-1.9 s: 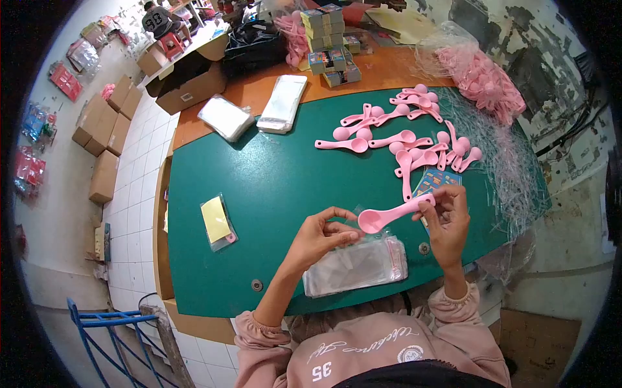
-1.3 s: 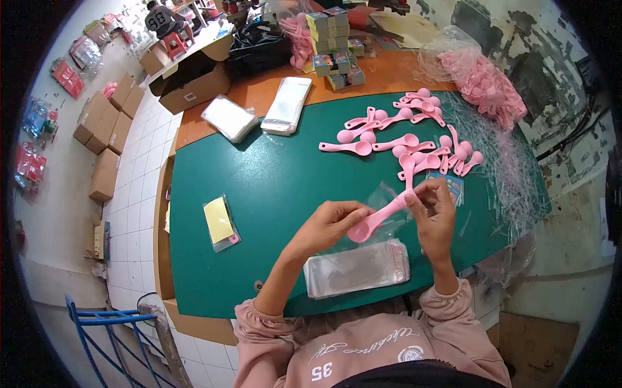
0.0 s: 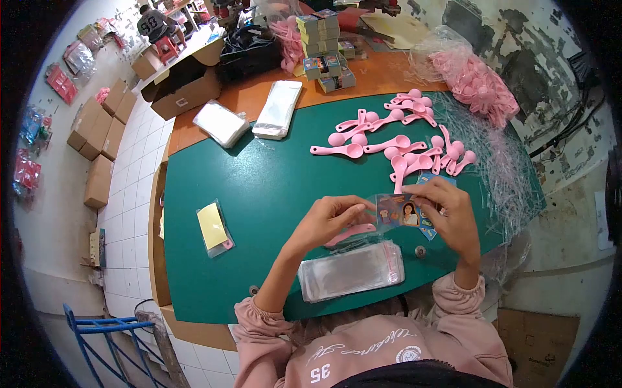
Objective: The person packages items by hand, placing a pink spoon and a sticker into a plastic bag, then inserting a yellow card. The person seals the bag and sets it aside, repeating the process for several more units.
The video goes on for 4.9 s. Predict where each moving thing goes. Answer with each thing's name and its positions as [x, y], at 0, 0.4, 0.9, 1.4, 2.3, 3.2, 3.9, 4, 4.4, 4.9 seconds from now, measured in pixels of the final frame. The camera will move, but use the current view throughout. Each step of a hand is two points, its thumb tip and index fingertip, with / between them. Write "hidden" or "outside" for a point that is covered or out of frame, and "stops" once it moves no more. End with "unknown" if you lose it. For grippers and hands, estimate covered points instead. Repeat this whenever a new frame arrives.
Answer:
pink plastic spoon: [350, 233] [359, 233] [344, 219] [343, 213] hidden [334, 199] [334, 204] [334, 204] [339, 205] [340, 209]
clear plastic bag: [362, 226] [371, 225] [353, 207] [344, 205] [326, 190] [323, 194] [319, 192] [319, 192] [325, 195] [327, 195]
picture card with yellow back: [398, 211] [390, 223] [354, 201] [342, 201] [321, 182] [313, 179] [311, 185] [311, 185] [316, 187] [320, 190]
left hand: [363, 207]/[369, 210] [368, 214]/[372, 212] [330, 212]/[326, 188] [318, 210]/[318, 187] [322, 239]/[305, 183] [319, 208]/[327, 187] [316, 220]/[323, 198] [319, 217]/[324, 196] [319, 214]/[328, 196] [325, 218]/[336, 215]
right hand: [421, 202]/[412, 187] [411, 215]/[400, 202] [358, 196]/[368, 190] [360, 205]/[364, 200] [329, 225]/[332, 216] [404, 198]/[406, 191] [328, 238]/[329, 230] [329, 238]/[332, 230] [366, 230]/[370, 223] [421, 194]/[419, 165]

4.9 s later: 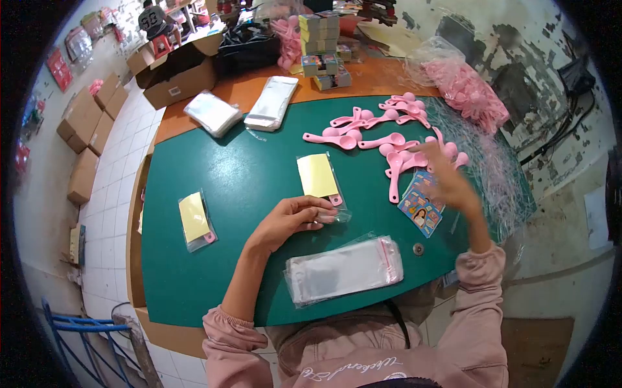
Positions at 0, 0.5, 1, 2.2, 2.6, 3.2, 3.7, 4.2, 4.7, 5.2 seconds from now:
pink plastic spoon: [335, 200] [340, 189] [337, 197] [216, 227] [146, 217] hidden hidden hidden hidden hidden
clear plastic bag: [322, 185] [326, 172] [322, 177] [213, 202] [142, 204] hidden hidden hidden hidden hidden
picture card with yellow back: [317, 176] [324, 166] [321, 173] [212, 197] [142, 197] hidden hidden hidden hidden hidden
sealed packet with yellow card and spoon: [196, 220] [196, 220] [196, 220] [194, 211] [137, 210] hidden hidden hidden hidden hidden
pink plastic spoon: [395, 176] [395, 176] [395, 176] [395, 176] [388, 164] [377, 183] [381, 180] [374, 182] [383, 174] [384, 168]
clear plastic bag: [344, 270] [344, 270] [344, 270] [344, 270] [344, 270] [346, 267] [338, 227] [334, 221] [331, 217] [334, 213]
left hand: [319, 209]/[330, 207] [324, 209]/[323, 200] [317, 203]/[310, 199] [200, 224]/[206, 205] [138, 214]/[136, 205] [345, 248]/[341, 234] [341, 220]/[344, 213] [338, 211]/[330, 189] stops
right hand: [419, 188]/[416, 158] [344, 201]/[346, 194] [341, 192]/[346, 191] [389, 183]/[398, 168] [392, 182]/[398, 173] [387, 181]/[383, 165] [389, 163]/[387, 149] [382, 173]/[385, 154] [395, 167]/[402, 146] [400, 157]/[401, 143]

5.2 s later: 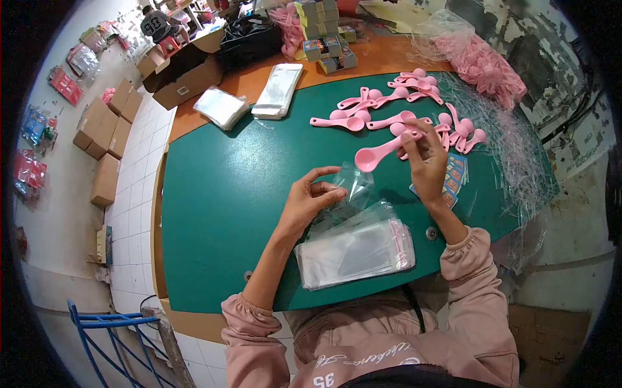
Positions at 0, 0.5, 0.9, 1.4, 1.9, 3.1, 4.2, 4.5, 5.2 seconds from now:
pink plastic spoon: [385, 149] [375, 154] [369, 163] [360, 178] [325, 185] [319, 207] [339, 172] [337, 174] [332, 176]
clear plastic bag: [342, 197] [343, 198] [340, 202] [346, 197] [324, 176] [335, 195] [329, 165] [329, 165] [322, 171]
picture card with yellow back: [446, 184] [446, 184] [446, 184] [446, 184] [446, 184] [359, 181] [327, 145] [327, 147] [319, 153]
left hand: [343, 193]/[338, 171] [342, 190]/[336, 170] [338, 189]/[333, 171] [341, 179]/[348, 191] [303, 149]/[329, 153] [348, 172]/[349, 171] [311, 178]/[303, 164] [320, 191]/[320, 171] [322, 186]/[322, 169]
right hand: [404, 136]/[405, 122] [395, 140]/[394, 128] [385, 150]/[387, 136] [367, 160]/[381, 148] [423, 179]/[422, 154] [364, 171]/[349, 158] [349, 190]/[340, 165] [338, 209]/[337, 195] [406, 182]/[410, 173]

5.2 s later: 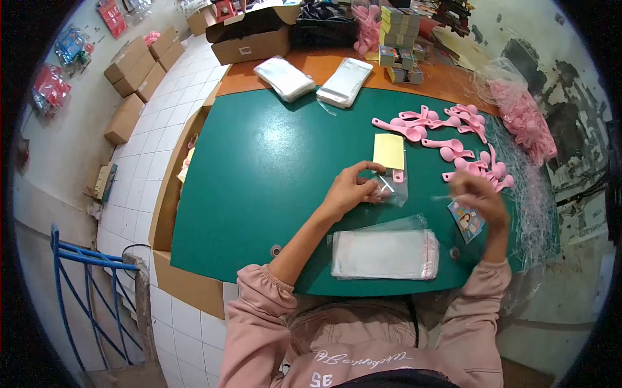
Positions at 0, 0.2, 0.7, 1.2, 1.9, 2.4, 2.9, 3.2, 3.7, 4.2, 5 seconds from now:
pink plastic spoon: [398, 176] [395, 180] [405, 176] [404, 183] [404, 185] [384, 184] [197, 181] stops
clear plastic bag: [390, 168] [388, 167] [396, 171] [396, 162] [393, 163] [374, 160] [192, 166] stops
picture card with yellow back: [389, 151] [390, 153] [398, 152] [396, 157] [394, 156] [374, 154] [190, 161] stops
pink plastic spoon: [465, 172] [465, 172] [465, 172] [465, 172] [465, 172] [465, 172] [457, 157] [440, 158] [437, 164] [423, 176] [400, 204]
clear plastic bag: [384, 252] [384, 252] [384, 252] [384, 252] [384, 252] [384, 252] [384, 252] [388, 251] [390, 196] [379, 203] [400, 197]
left hand: [376, 183]/[378, 168] [376, 182]/[384, 179] [377, 182]/[387, 178] [380, 189]/[376, 185] [381, 182]/[378, 174] [357, 180]/[360, 163] [254, 176]/[251, 164] [406, 232]/[401, 223] [392, 185]/[391, 181] [388, 184]/[387, 170] [412, 173]/[414, 189]
right hand: [455, 200]/[459, 194] [516, 173]/[520, 168] [407, 189]/[409, 180] [409, 185]/[409, 187] [408, 182]/[406, 179] [418, 179]/[414, 165] [450, 169]/[442, 155] [463, 162]/[468, 159] [463, 163]/[466, 158] [449, 168]/[451, 162] [450, 209]/[430, 193]

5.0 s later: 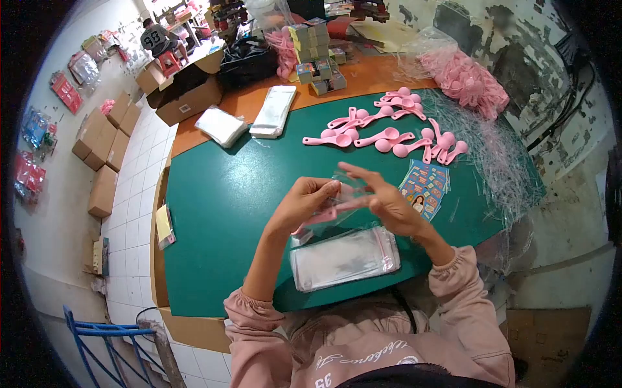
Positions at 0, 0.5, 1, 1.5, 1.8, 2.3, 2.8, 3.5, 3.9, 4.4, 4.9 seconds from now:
pink plastic spoon: [328, 213] [309, 225] [312, 226] [305, 225] [316, 203] [340, 178] hidden hidden [333, 198] stops
clear plastic bag: [328, 207] [321, 203] [325, 211] [321, 214] [331, 198] [330, 169] [317, 179] [319, 186] [322, 191] [322, 187] [320, 181]
picture card with yellow back: [422, 191] [420, 191] [357, 194] [338, 203] [328, 194] [320, 160] [313, 168] [315, 178] stops
left hand: [335, 182]/[345, 194] [323, 179]/[332, 185] [335, 187]/[342, 195] [325, 194]/[321, 172] [303, 206]/[306, 181] [309, 189]/[295, 168] [310, 207]/[304, 188] [315, 208]/[319, 193] [316, 209]/[328, 209] [310, 204]/[314, 202] [317, 203]/[312, 203]
right hand: [365, 207]/[350, 196] [436, 185]/[438, 175] [369, 178]/[365, 170] [336, 201]/[338, 196] [344, 191]/[342, 186] [341, 175]/[346, 164] [326, 217]/[322, 207] [338, 224]/[343, 216] [439, 144]/[436, 124] [339, 199]/[340, 193] [337, 189]/[342, 187]

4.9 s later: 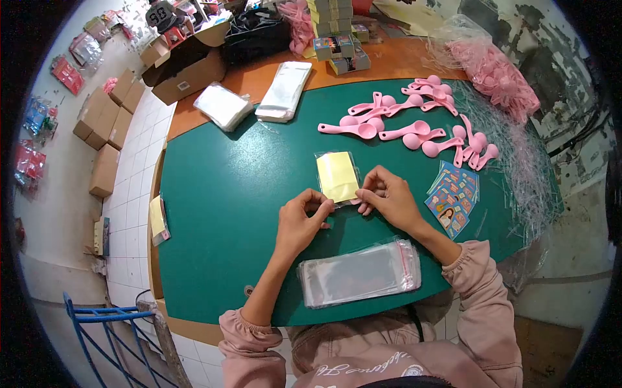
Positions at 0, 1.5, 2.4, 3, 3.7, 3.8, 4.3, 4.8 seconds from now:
pink plastic spoon: [350, 129] [378, 151] [378, 177] [358, 201] [310, 220] [311, 220] stops
clear plastic bag: [359, 274] [359, 274] [349, 212] [350, 217] [329, 192] [330, 193] [330, 203] [332, 201]
picture card with yellow back: [450, 204] [450, 204] [450, 204] [450, 204] [448, 209] [451, 207] [368, 162] [375, 171]
left hand: [332, 206]/[326, 204] [254, 199]/[260, 191] [344, 201]/[340, 193] [345, 195]/[350, 196] [320, 169]/[335, 175] [321, 170]/[335, 177] [327, 173]/[336, 176] [332, 175]/[339, 181]
right hand: [358, 192]/[363, 190] [383, 120]/[370, 124] [398, 157]/[402, 150] [369, 178]/[378, 164] [454, 218]/[462, 199] [456, 216]/[462, 199] [383, 155]/[377, 134] [391, 163]/[383, 144]

